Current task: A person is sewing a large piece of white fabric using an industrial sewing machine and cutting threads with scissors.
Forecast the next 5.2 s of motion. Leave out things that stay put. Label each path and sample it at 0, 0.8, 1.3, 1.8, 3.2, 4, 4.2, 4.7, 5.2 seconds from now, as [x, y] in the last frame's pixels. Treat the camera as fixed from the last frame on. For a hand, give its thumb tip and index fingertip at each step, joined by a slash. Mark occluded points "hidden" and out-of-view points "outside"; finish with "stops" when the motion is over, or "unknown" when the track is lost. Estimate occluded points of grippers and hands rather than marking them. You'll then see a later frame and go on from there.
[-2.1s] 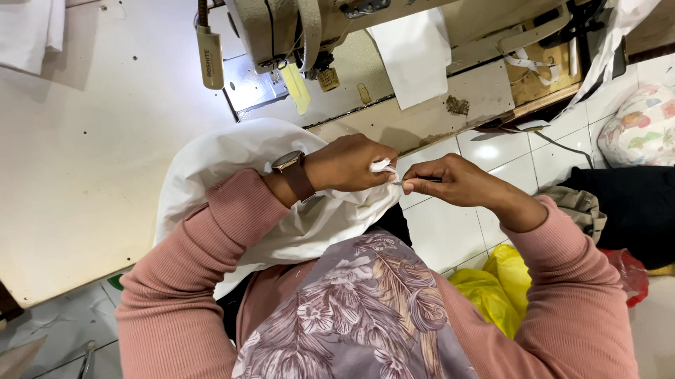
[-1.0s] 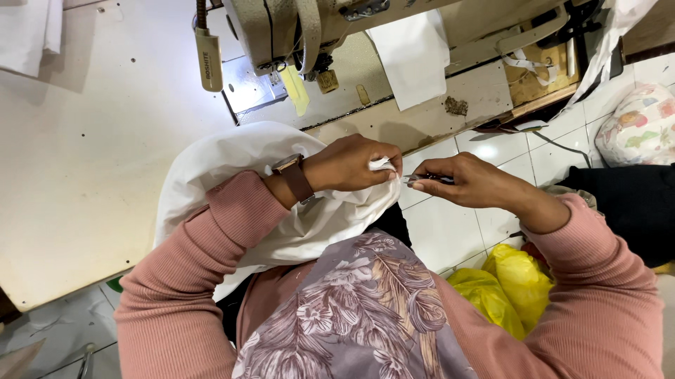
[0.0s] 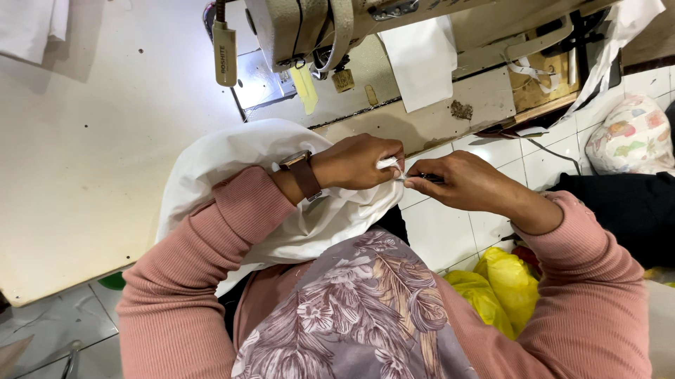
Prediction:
large white fabric garment: [304, 216] [303, 216] [304, 216] [304, 214] [303, 214] [258, 278] [191, 301] outside [245, 217]
metal thread snips: [424, 178] [435, 183] [428, 182] [432, 180] [425, 181] [442, 53] stops
left hand: [398, 173]/[394, 168] [394, 181]/[395, 179] [397, 179]/[397, 175] [397, 171]/[395, 168] [396, 170]/[396, 168] [307, 208]/[312, 205] [130, 339]/[152, 332] unknown
right hand: [411, 178]/[416, 184] [428, 182]/[431, 188] [403, 193]/[404, 180] [414, 188]/[413, 171] [411, 177]/[418, 183] [358, 181]/[351, 138] [263, 272]/[243, 222] [573, 145]/[560, 140] [331, 126]/[345, 96]

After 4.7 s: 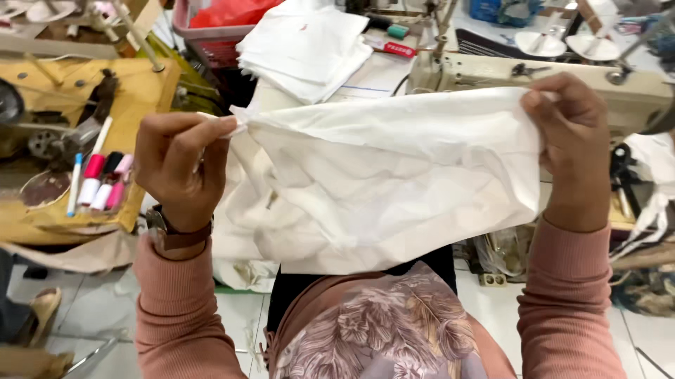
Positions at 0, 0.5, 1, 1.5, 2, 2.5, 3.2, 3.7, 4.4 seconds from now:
large white fabric garment: [374, 184] [356, 207] [358, 205] [368, 204] [378, 215] [385, 212] [376, 203] [371, 206] [373, 200]
metal thread snips: [511, 172] [511, 172] [511, 172] [511, 172] [511, 172] [511, 172] [509, 168] [412, 166] [401, 163]
left hand: [224, 120]/[231, 119] [319, 135]/[319, 134] [363, 163]/[365, 159] [380, 170]/[384, 165] [389, 175]/[387, 175] [393, 176]/[387, 180] [390, 173]/[389, 173] [386, 176]/[389, 175] [386, 167]/[389, 167]
right hand: [525, 98]/[526, 105] [428, 177]/[441, 164] [457, 171]/[457, 173] [445, 172]/[444, 157] [444, 201]/[443, 204] [452, 199]/[453, 202] [513, 177]/[508, 167] [409, 170]/[416, 170] [401, 165]/[412, 173]

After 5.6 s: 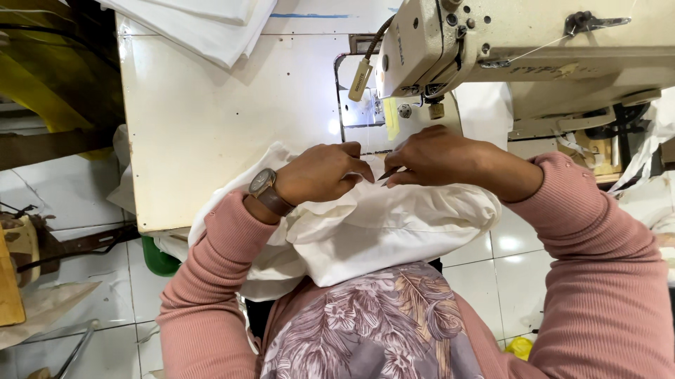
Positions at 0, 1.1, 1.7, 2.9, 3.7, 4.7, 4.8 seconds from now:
large white fabric garment: [348, 223] [353, 225] [357, 230] [356, 232] [359, 231] [367, 229] [368, 229]
metal thread snips: [392, 173] [406, 222] [429, 179] [424, 171] [435, 174] [450, 181] [454, 177]
left hand: [357, 178]/[367, 180] [357, 187]/[349, 188] [385, 189]/[380, 187] [389, 194]/[391, 190] [402, 193]/[400, 188] [411, 191]/[414, 193] [409, 190]/[412, 192]
right hand: [393, 180]/[398, 177] [408, 205]/[398, 202] [417, 187]/[417, 177] [413, 185]/[420, 190] [429, 187]/[430, 185] [437, 193]/[438, 191] [441, 191]/[442, 187]

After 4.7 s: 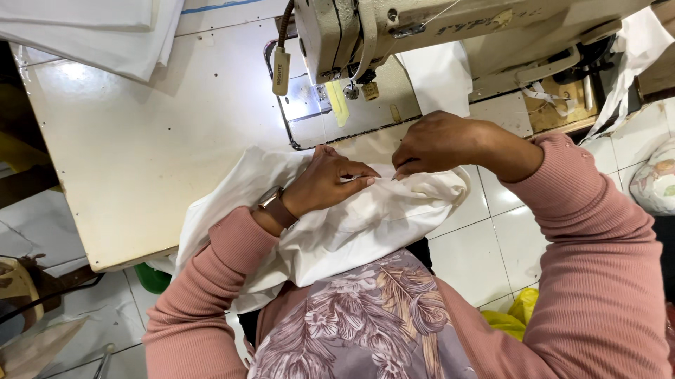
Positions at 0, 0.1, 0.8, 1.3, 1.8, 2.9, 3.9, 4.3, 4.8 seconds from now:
large white fabric garment: [332, 226] [333, 226] [342, 227] [343, 224] [341, 223] [272, 222] [310, 251] [313, 244] [318, 234]
metal thread snips: [406, 163] [409, 159] [442, 153] [444, 163] [444, 160] [390, 228] [403, 174] [405, 172] [417, 187]
left hand: [371, 179]/[375, 180] [369, 178]/[373, 179] [404, 181]/[413, 172] [407, 186]/[417, 181] [393, 185]/[409, 184] [362, 197]/[353, 205] [354, 193]/[345, 211] [362, 184]/[350, 199] [372, 182]/[373, 175]
right hand: [399, 176]/[403, 172] [403, 174]/[405, 167] [432, 166]/[429, 162] [436, 173]/[437, 166] [439, 185]/[436, 168] [387, 202]/[384, 201] [385, 179]/[384, 176] [385, 175]/[385, 167] [399, 188]/[397, 180]

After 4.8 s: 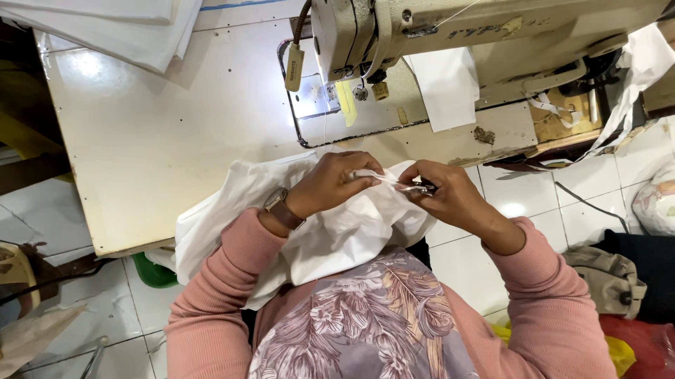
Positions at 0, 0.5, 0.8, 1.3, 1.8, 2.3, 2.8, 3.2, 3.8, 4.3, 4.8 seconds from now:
large white fabric garment: [322, 230] [333, 222] [334, 221] stops
metal thread snips: [421, 188] [434, 172] [433, 168] [442, 163] [438, 171] [425, 167] [416, 161] [410, 167] [414, 167] [433, 156] [425, 175]
left hand: [377, 180]/[378, 174] [396, 182]/[397, 175] [398, 179]/[400, 170] [396, 182]/[394, 169] [397, 180]/[398, 165] [398, 176]/[397, 171] [400, 169]/[397, 172] [401, 172]/[396, 179] [404, 179]/[399, 181] [403, 178]/[399, 175] [398, 185]/[396, 179]
right hand: [404, 189]/[401, 180] [420, 178]/[423, 168] [427, 174]/[431, 166] [438, 173]/[441, 162] [431, 177]/[436, 171] [420, 174]/[428, 169] [409, 171]/[420, 169] [409, 174]/[422, 178] [410, 182]/[430, 180] [423, 184]/[429, 168] [416, 188]/[410, 179]

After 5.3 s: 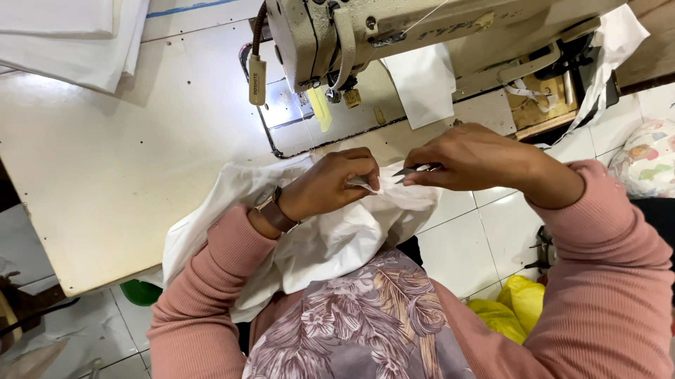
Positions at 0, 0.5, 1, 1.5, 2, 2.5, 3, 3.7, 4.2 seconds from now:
metal thread snips: [417, 171] [408, 171] [403, 167] [422, 162] [412, 167] [379, 165] [402, 162] [400, 159] [392, 156]
left hand: [375, 195]/[374, 189] [375, 192]/[375, 188] [373, 188]/[374, 185] [375, 187]/[373, 177] [358, 184]/[355, 170] [360, 178]/[360, 167] [371, 183]/[373, 174] [366, 177]/[367, 170] [365, 174]/[363, 164]
right hand: [409, 181]/[414, 174] [400, 179]/[408, 179] [395, 179]/[403, 178] [411, 185]/[408, 162] [408, 182]/[403, 162] [385, 173]/[383, 163] [401, 178]/[394, 169] [392, 174]/[399, 169] [387, 168]/[396, 158]

